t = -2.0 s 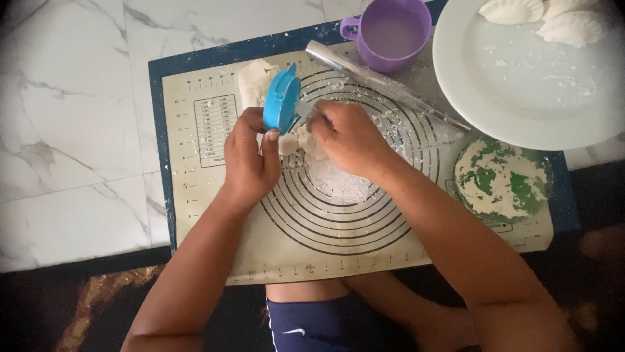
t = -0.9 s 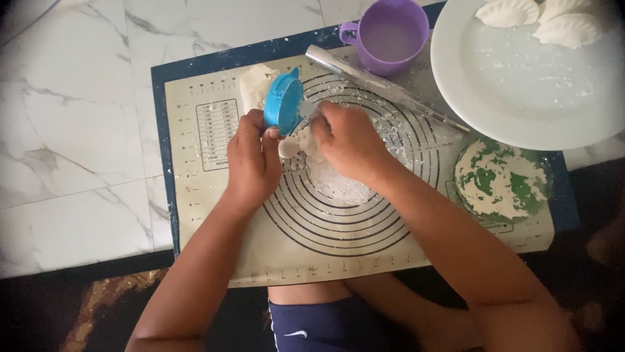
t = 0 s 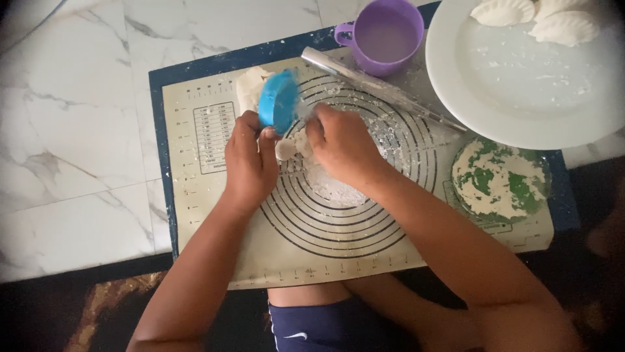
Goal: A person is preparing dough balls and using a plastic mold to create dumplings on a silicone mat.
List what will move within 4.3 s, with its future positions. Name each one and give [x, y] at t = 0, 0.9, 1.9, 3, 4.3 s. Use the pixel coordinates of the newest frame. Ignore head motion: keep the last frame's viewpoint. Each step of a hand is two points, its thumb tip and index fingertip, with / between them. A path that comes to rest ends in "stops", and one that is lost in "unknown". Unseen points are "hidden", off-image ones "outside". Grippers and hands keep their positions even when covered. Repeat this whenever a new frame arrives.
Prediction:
blue plastic dumpling mold: [278, 103] [285, 121] [281, 126] [189, 85] [208, 105]
small white dough ball: [296, 147] [296, 147] [296, 147] [296, 147] [304, 125]
clear plastic fork: [304, 113] [307, 106] [300, 115] [408, 120] [358, 141]
left hand: [265, 128]/[268, 125] [256, 125]/[277, 127] [251, 121]/[274, 130] [153, 91]/[178, 98] [192, 97]/[170, 94]
right hand: [310, 120]/[311, 130] [314, 111]/[324, 115] [316, 115]/[319, 121] [335, 114]/[347, 99] [296, 142]/[304, 105]

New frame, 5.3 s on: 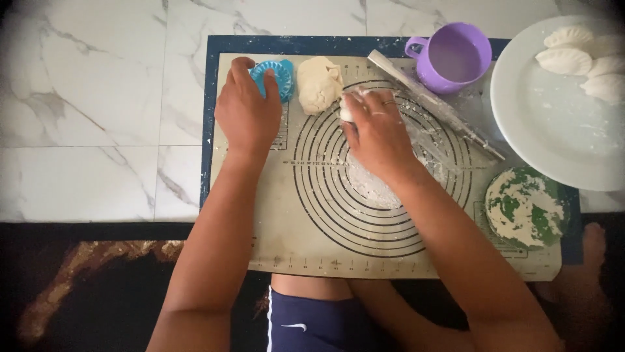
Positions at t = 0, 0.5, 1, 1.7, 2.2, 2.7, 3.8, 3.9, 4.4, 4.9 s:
small white dough ball: [352, 109] [353, 107] [339, 123] [345, 145] [346, 144] [364, 133] [399, 110] [396, 117] [390, 139] [381, 122]
left hand: [265, 73]/[251, 66] [267, 75]/[252, 68] [267, 76]/[256, 72] [262, 75]/[254, 70] [263, 75]/[255, 70] [264, 75]/[255, 68] [267, 71]/[262, 64] [268, 71]/[262, 64] [275, 69]/[271, 64] [273, 77]/[268, 76]
right hand: [346, 121]/[345, 93] [352, 121]/[344, 95] [338, 134]/[331, 116] [350, 157]/[339, 137] [354, 154]/[342, 142] [372, 145]/[358, 127] [412, 86]/[390, 81] [411, 91]/[387, 88] [381, 111]/[383, 132] [389, 100]/[366, 99]

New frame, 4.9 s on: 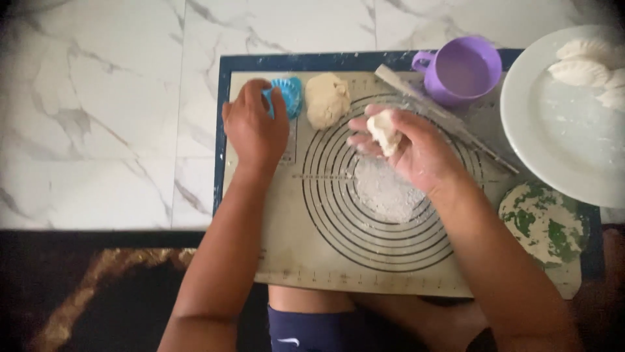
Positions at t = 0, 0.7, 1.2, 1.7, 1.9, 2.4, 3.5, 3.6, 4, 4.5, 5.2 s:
small white dough ball: [384, 132] [398, 153] [398, 141] [400, 153] [402, 141] [426, 141] [380, 160] [381, 160] [338, 172] [397, 135] [400, 133]
left hand: [275, 90]/[270, 88] [269, 86]/[267, 86] [266, 85]/[263, 85] [252, 78]/[241, 71] [248, 80]/[241, 72] [261, 83]/[258, 81] [259, 86]/[256, 87] [260, 89]/[259, 90] [260, 86]/[259, 87] [260, 86]/[258, 87] [258, 79]/[260, 80]
right hand: [391, 111]/[369, 109] [383, 117]/[392, 142] [393, 109]/[393, 116] [385, 116]/[400, 138] [398, 103]/[403, 125] [425, 100]/[429, 122] [387, 174]/[381, 148] [390, 174]/[383, 151] [351, 185]/[336, 167] [406, 112]/[379, 119] [392, 90]/[404, 119]

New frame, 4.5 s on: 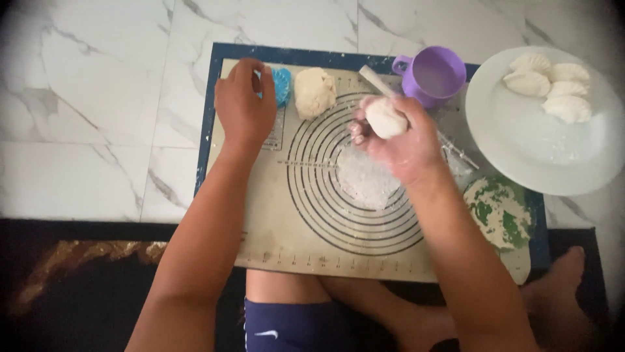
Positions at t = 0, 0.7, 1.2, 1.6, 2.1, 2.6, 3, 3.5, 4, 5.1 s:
small white dough ball: [385, 118] [383, 128] [369, 121] [384, 131] [379, 117] [372, 112] [385, 124] [381, 119] [378, 117] [375, 144]
left hand: [264, 72]/[262, 72] [260, 68]/[262, 70] [263, 70]/[262, 69] [267, 69]/[264, 69] [262, 70]/[264, 70] [264, 70]/[264, 71] [265, 70]/[264, 71] [268, 70]/[267, 72] [272, 75]/[270, 76] [277, 86]/[277, 85]
right hand: [394, 99]/[370, 105] [378, 90]/[387, 115] [372, 91]/[358, 100] [383, 82]/[386, 116] [386, 83]/[373, 98] [390, 91]/[368, 90] [385, 89]/[384, 115] [390, 89]/[376, 101] [384, 98]/[375, 95] [382, 107]/[378, 135]

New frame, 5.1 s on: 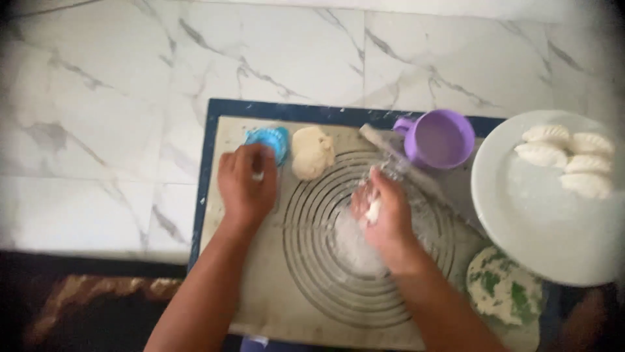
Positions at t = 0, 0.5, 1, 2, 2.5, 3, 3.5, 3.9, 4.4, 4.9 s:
small white dough ball: [373, 210] [368, 194] [378, 196] [263, 176] [260, 173] [251, 166] [255, 174] [250, 152] [249, 181] [242, 152]
left hand: [269, 152]/[268, 153] [260, 148]/[261, 149] [265, 159]/[268, 159] [253, 150]/[270, 154] [243, 141]/[253, 164] [250, 144]/[248, 142] [236, 139]/[245, 169] [236, 135]/[256, 122] [225, 134]/[242, 171] [228, 127]/[244, 123]
right hand: [381, 170]/[376, 200] [370, 160]/[364, 190] [393, 163]/[374, 180] [415, 159]/[365, 153] [388, 162]/[364, 159] [387, 161]/[364, 157] [383, 162]/[364, 157] [381, 165]/[363, 159] [378, 164]/[360, 159] [383, 163]/[366, 157]

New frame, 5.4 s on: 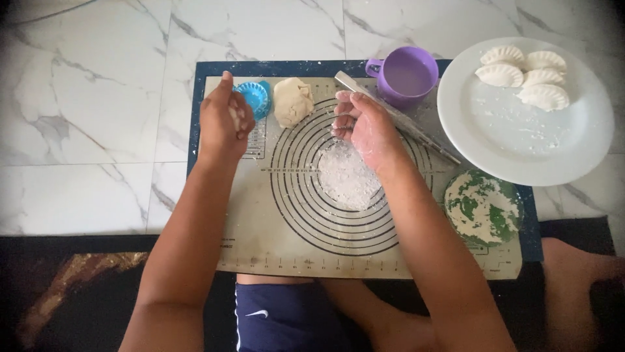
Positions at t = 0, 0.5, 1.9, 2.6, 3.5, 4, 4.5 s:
small white dough ball: [236, 116] [231, 97] [241, 118] [239, 112] [241, 104] [257, 94] [240, 120]
left hand: [220, 72]/[231, 104] [219, 74]/[229, 74] [215, 70]/[233, 105] [211, 71]/[232, 99] [234, 78]/[238, 87] [243, 80]/[251, 78] [214, 79]/[234, 107]

